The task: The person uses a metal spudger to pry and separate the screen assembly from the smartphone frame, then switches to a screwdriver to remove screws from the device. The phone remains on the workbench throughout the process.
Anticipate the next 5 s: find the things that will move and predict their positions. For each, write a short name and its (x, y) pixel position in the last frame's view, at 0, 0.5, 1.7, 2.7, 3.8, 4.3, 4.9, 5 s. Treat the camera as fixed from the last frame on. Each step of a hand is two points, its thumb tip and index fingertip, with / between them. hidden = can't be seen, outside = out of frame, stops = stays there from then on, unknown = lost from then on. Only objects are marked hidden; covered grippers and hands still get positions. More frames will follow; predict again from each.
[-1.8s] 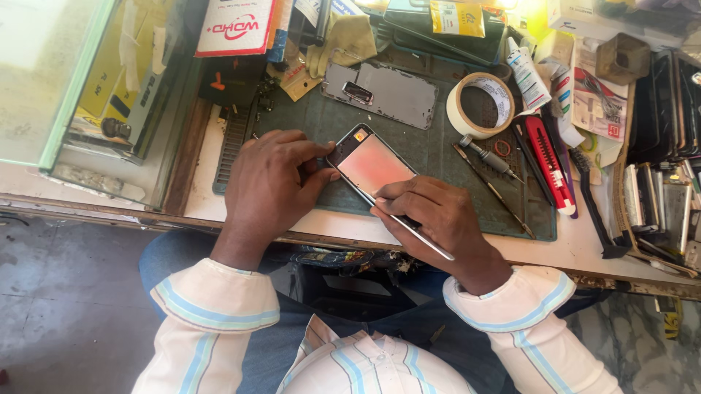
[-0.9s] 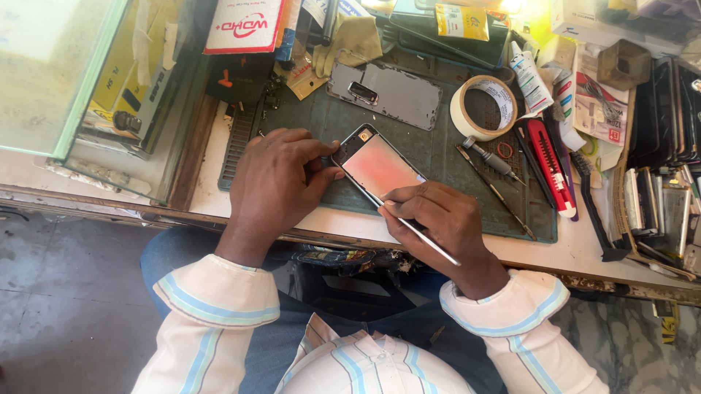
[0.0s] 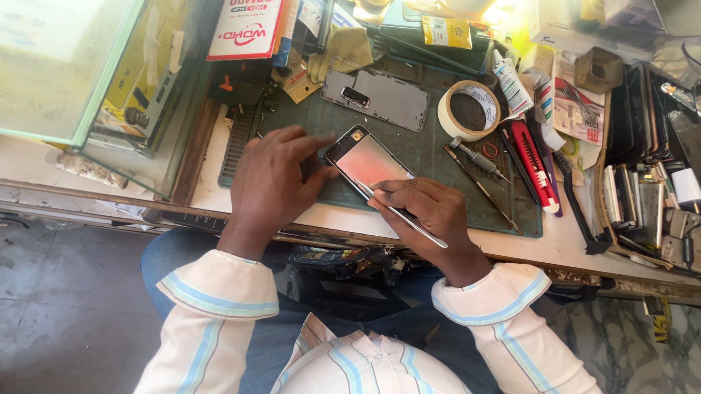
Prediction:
left hand: (332, 173)/(331, 140) (347, 182)/(345, 177) (340, 193)/(323, 170) (337, 190)/(324, 155) stops

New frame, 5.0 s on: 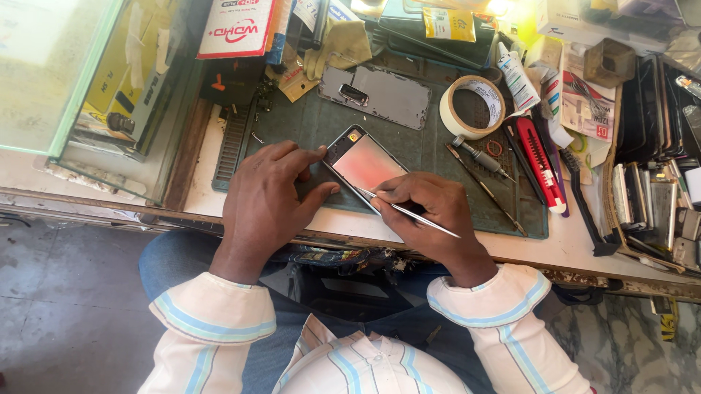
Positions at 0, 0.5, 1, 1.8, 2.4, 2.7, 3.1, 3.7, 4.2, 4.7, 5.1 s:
metal tweezers (prying tool): (409, 213) (409, 216) (410, 212) (406, 212) (427, 209) (407, 206) (408, 209) (394, 211) (380, 209) (396, 202) (383, 202)
left hand: (335, 192)/(321, 153) (336, 191)/(320, 154) (335, 191)/(321, 151) (335, 191)/(321, 153) (352, 259)/(318, 248) (342, 191)/(318, 132) (341, 195)/(322, 147) stops
right hand: (376, 204)/(388, 199) (375, 204)/(388, 201) (375, 203)/(392, 201) (373, 201)/(388, 197) (389, 206)/(402, 200) (372, 201)/(381, 190) (375, 202)/(386, 193) (360, 197)/(371, 195) (349, 193)/(359, 190) (361, 190)/(371, 184) (352, 191)/(359, 187)

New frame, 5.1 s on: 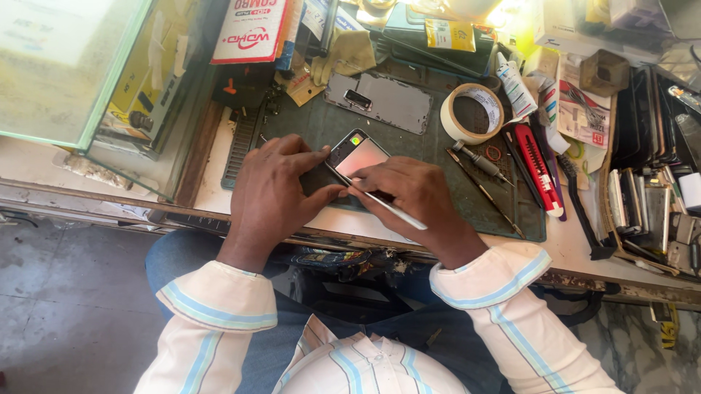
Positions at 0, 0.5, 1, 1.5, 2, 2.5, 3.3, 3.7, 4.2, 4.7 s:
metal tweezers (prying tool): (386, 204) (391, 206) (388, 207) (405, 204) (406, 202) (400, 200) (395, 182) (390, 194) (380, 201) (389, 193)
left hand: (342, 193)/(325, 151) (342, 194)/(325, 152) (339, 194)/(325, 153) (339, 171)/(337, 175) (334, 158)/(335, 152) (309, 126)/(308, 133) (328, 179)/(311, 163) (331, 182)/(323, 159) (330, 180)/(320, 166) (331, 181)/(322, 155)
right hand: (355, 192)/(362, 188) (358, 193)/(365, 188) (359, 194)/(367, 188) (365, 193)/(376, 185) (367, 192)/(375, 181) (361, 192)/(370, 180) (359, 183)/(368, 175) (355, 188)/(365, 183) (346, 186)/(355, 182) (354, 186)/(360, 179)

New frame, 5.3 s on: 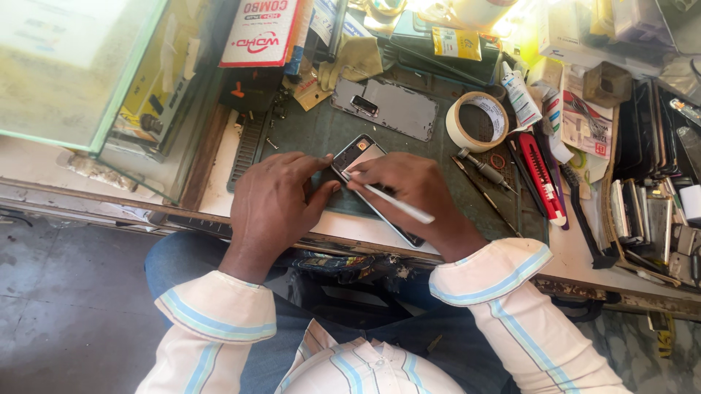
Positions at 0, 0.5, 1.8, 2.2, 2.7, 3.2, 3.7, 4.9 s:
metal tweezers (prying tool): (389, 198) (399, 196) (447, 179) (451, 175) (435, 211) (450, 195) (399, 198) (398, 209)
left hand: (335, 185)/(326, 160) (335, 171)/(338, 168) (360, 289)/(327, 279) (334, 199)/(332, 188) (347, 197)/(329, 158) (325, 185)/(327, 166) (327, 170)/(311, 157) (334, 177)/(314, 158)
right hand: (353, 190)/(359, 181) (362, 185)/(368, 175) (410, 155)/(420, 152) (416, 151)/(420, 139) (387, 237)/(411, 177) (411, 215)/(410, 167) (379, 202)/(366, 184) (368, 210)/(369, 198)

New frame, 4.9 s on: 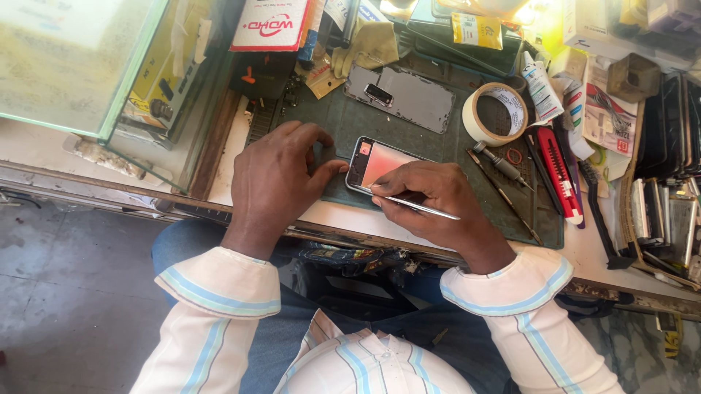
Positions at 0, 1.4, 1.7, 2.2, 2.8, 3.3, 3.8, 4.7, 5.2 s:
metal tweezers (prying tool): (411, 204) (435, 186) (431, 150) (423, 159) (429, 153) (424, 157) (412, 166) (515, 183) (516, 185)
left hand: (345, 168)/(325, 148) (357, 166)/(337, 149) (362, 179)/(345, 153) (361, 180)/(347, 152) (361, 179)/(347, 154) (361, 180)/(347, 153) (362, 179)/(347, 152) (362, 195)/(340, 147) (358, 195)/(337, 148)
right hand: (380, 204)/(381, 191) (397, 182)/(406, 173) (401, 154)/(403, 144) (398, 160)/(400, 151) (401, 156)/(403, 150) (396, 157)/(397, 149) (384, 169)/(390, 162) (513, 198)/(529, 208) (517, 200)/(533, 185)

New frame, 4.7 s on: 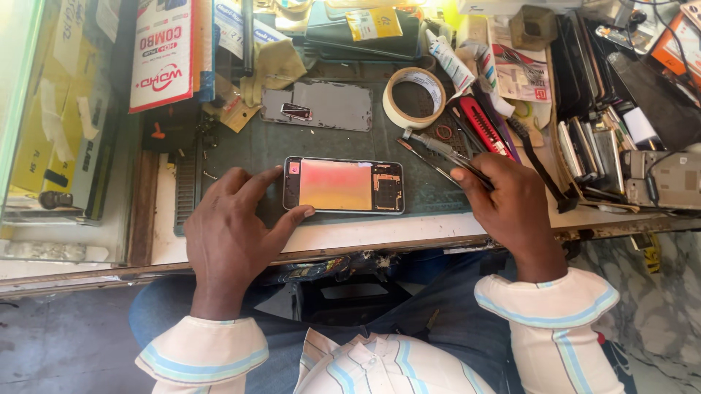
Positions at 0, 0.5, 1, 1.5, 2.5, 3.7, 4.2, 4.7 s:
grey precision screwdriver: (434, 144) (434, 144) (434, 144) (434, 144) (434, 144) (441, 164) (429, 159) (423, 159)
right hand: (456, 171)/(474, 176) (461, 171)/(471, 153) (469, 172)/(469, 161) (522, 143)/(517, 135) (463, 138)/(465, 130) (415, 177)/(457, 129) (408, 172)/(441, 125) (410, 172)/(430, 124)

